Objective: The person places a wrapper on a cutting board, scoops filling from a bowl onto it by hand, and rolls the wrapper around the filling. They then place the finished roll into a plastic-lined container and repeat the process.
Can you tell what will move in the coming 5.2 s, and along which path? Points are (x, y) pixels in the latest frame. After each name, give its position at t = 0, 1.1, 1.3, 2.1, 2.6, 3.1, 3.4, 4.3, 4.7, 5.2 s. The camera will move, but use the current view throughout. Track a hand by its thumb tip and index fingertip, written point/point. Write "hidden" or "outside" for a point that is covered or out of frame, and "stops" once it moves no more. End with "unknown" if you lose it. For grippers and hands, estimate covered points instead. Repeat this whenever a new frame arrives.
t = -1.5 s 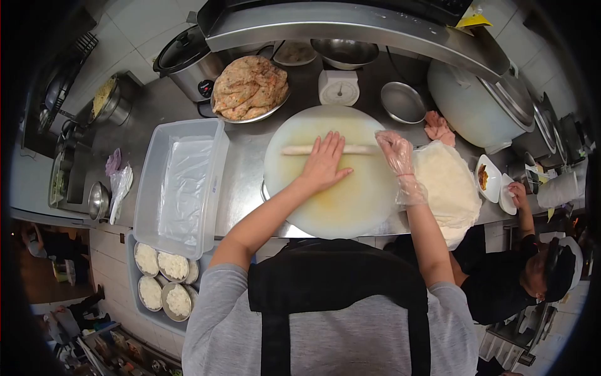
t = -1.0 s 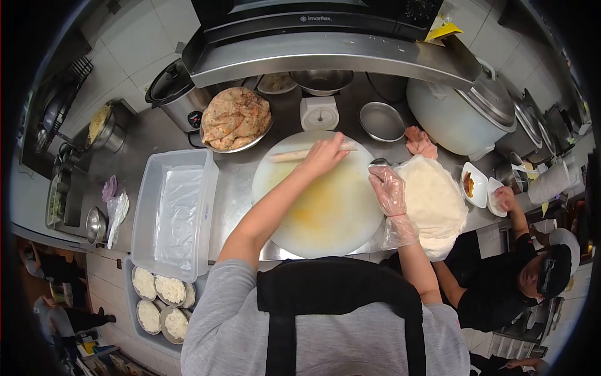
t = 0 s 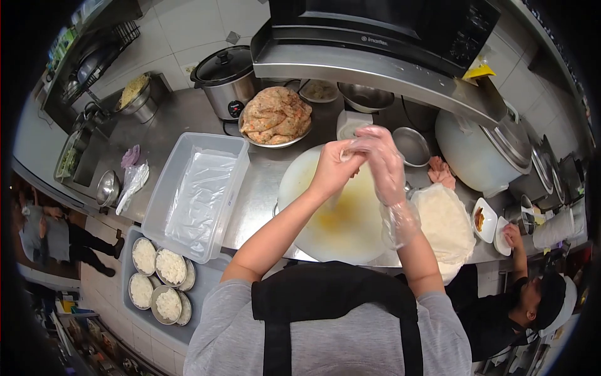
long rolled spring roll: (340, 180) (334, 192) (339, 180) (345, 180) (328, 177) (331, 190) (320, 178) (327, 180) (324, 179) (310, 172)
left hand: (365, 160)/(367, 156) (366, 176)/(351, 179) (366, 175)/(354, 173) (371, 176)/(367, 176) (332, 141)/(336, 149) (294, 195)/(331, 199) (326, 170)/(331, 169) (349, 159)/(342, 149) (339, 142)/(339, 140) (309, 135)/(308, 138)
right hand: (363, 159)/(357, 147) (356, 187)/(354, 168) (359, 194)/(356, 167) (368, 186)/(359, 164) (366, 177)/(345, 154) (364, 162)/(347, 157) (335, 149)/(311, 116) (326, 190)/(318, 183) (328, 201)/(313, 194) (378, 153)/(375, 148)

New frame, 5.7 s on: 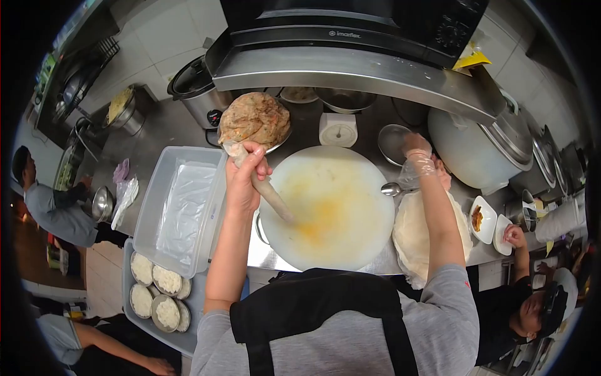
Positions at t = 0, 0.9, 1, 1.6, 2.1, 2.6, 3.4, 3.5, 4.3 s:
long rolled spring roll: (261, 184) (265, 178) (262, 179) (259, 176) (297, 221) (313, 200) (332, 197) (327, 202) (334, 207)
left hand: (259, 147)/(258, 149) (246, 138)/(254, 140) (245, 141)/(253, 142) (245, 141)/(254, 137) (304, 209)/(310, 199) (338, 189)/(343, 176) (363, 190)/(354, 200) (362, 182)/(355, 176) (366, 212)/(347, 206)
right hand: (402, 148)/(406, 142) (305, 164)/(304, 155) (282, 173)/(282, 167) (275, 204)/(272, 177) (307, 230)/(291, 222) (318, 223)/(316, 190) (342, 209)/(341, 185) (339, 209)/(340, 187) (353, 226)/(351, 195)

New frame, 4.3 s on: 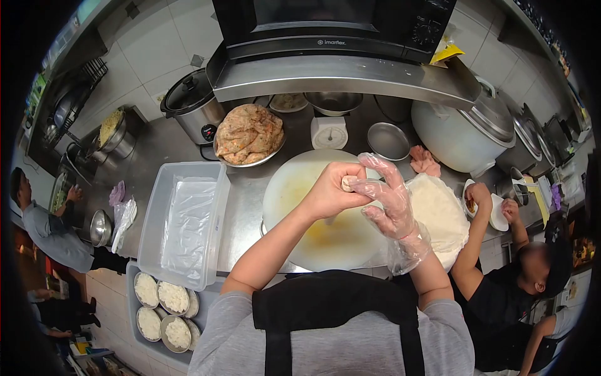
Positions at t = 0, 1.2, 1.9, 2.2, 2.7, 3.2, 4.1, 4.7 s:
long rolled spring roll: (341, 196) (338, 198) (276, 225) (248, 213) (254, 211) (197, 216) (178, 270) (180, 269)
left hand: (370, 197)/(353, 194) (366, 193)/(366, 192) (259, 182)/(263, 192) (271, 193)/(266, 196) (258, 165)/(260, 176) (118, 250)/(118, 233) (134, 268)/(128, 261) (363, 227)/(368, 217)
right hand: (362, 210)/(356, 182) (354, 205)/(353, 183) (287, 212)/(273, 213) (263, 212)/(250, 194) (272, 177)/(259, 160) (190, 217)/(186, 211) (177, 266)/(182, 260) (426, 242)/(427, 234)

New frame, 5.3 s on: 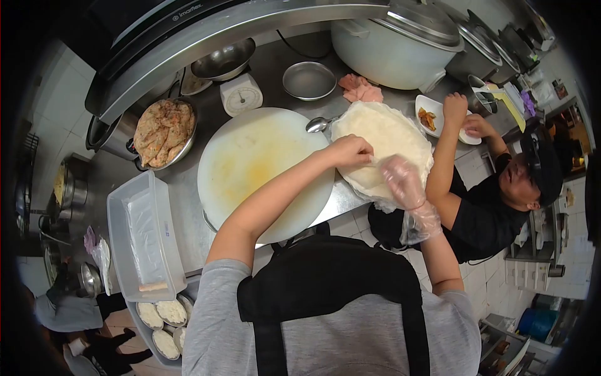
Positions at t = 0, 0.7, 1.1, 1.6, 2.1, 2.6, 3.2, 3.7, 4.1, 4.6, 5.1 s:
thin round spring roll wrapper: (381, 149) (255, 170) (250, 183) (236, 185) (246, 168) (270, 166) (258, 173) (253, 177) (251, 178) (253, 178) (257, 176)
left hand: (367, 161)/(369, 155) (221, 187)/(226, 188) (218, 183)/(208, 179) (222, 161)/(228, 159) (209, 182)/(209, 171) (242, 219)/(237, 208) (254, 205)/(239, 180) (261, 183)/(254, 163) (284, 170)/(272, 149) (210, 194)/(200, 182) (213, 186)/(207, 180)
right hand: (382, 174)/(381, 167) (373, 135)/(384, 120) (280, 175)/(267, 166) (248, 156)/(232, 131) (275, 148)/(280, 147) (300, 145)/(304, 138) (277, 159)/(275, 136) (271, 153)/(277, 145) (265, 146)/(265, 140) (261, 152)/(256, 135) (274, 139)/(279, 136)

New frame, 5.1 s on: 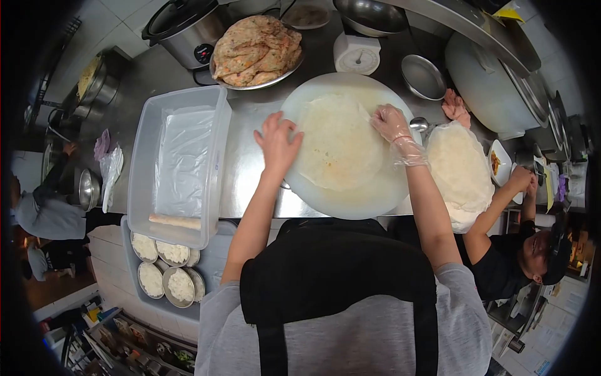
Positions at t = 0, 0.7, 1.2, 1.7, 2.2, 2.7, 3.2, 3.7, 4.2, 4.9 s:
left hand: (294, 133)/(290, 123) (297, 145)/(303, 132) (322, 135)/(327, 127) (287, 138)/(287, 129) (332, 131)/(336, 123) (350, 97)/(348, 97) (338, 122)/(344, 109) (308, 130)/(304, 108) (304, 172)/(306, 154) (247, 205)/(245, 193)
right hand: (376, 115)/(381, 114) (381, 133)/(379, 120) (384, 130)/(384, 114) (387, 126)/(389, 114) (364, 132)/(369, 116) (341, 158)/(345, 135) (344, 128)/(354, 101) (376, 154)/(387, 128) (340, 111)/(341, 91) (259, 37)/(268, 17)

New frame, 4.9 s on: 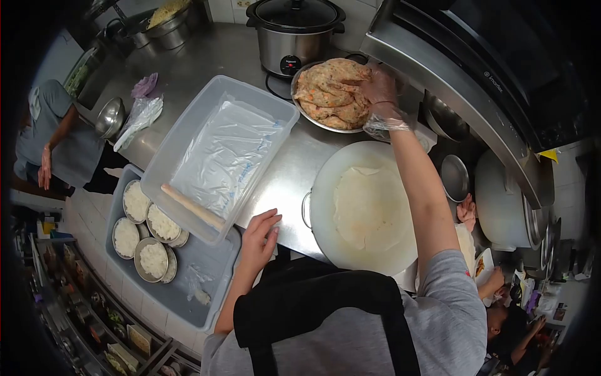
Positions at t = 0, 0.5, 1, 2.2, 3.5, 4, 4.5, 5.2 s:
handful of meat filling: hidden (361, 73) (359, 72) (443, 113) (441, 118) stops
left hand: (275, 228)/(278, 217) (278, 219)/(283, 207) (286, 225)/(291, 214) (278, 241)/(282, 230) (319, 254)/(326, 242) (325, 256)/(333, 244) (327, 256)/(335, 244) (243, 228)/(236, 204)
right hand: (350, 83)/(364, 69) (350, 74)/(354, 60) (350, 72)/(358, 58) (485, 91)/(468, 71) (466, 110)/(454, 94) (469, 109)/(459, 98) (461, 109)/(450, 98) (380, 89)/(381, 76)

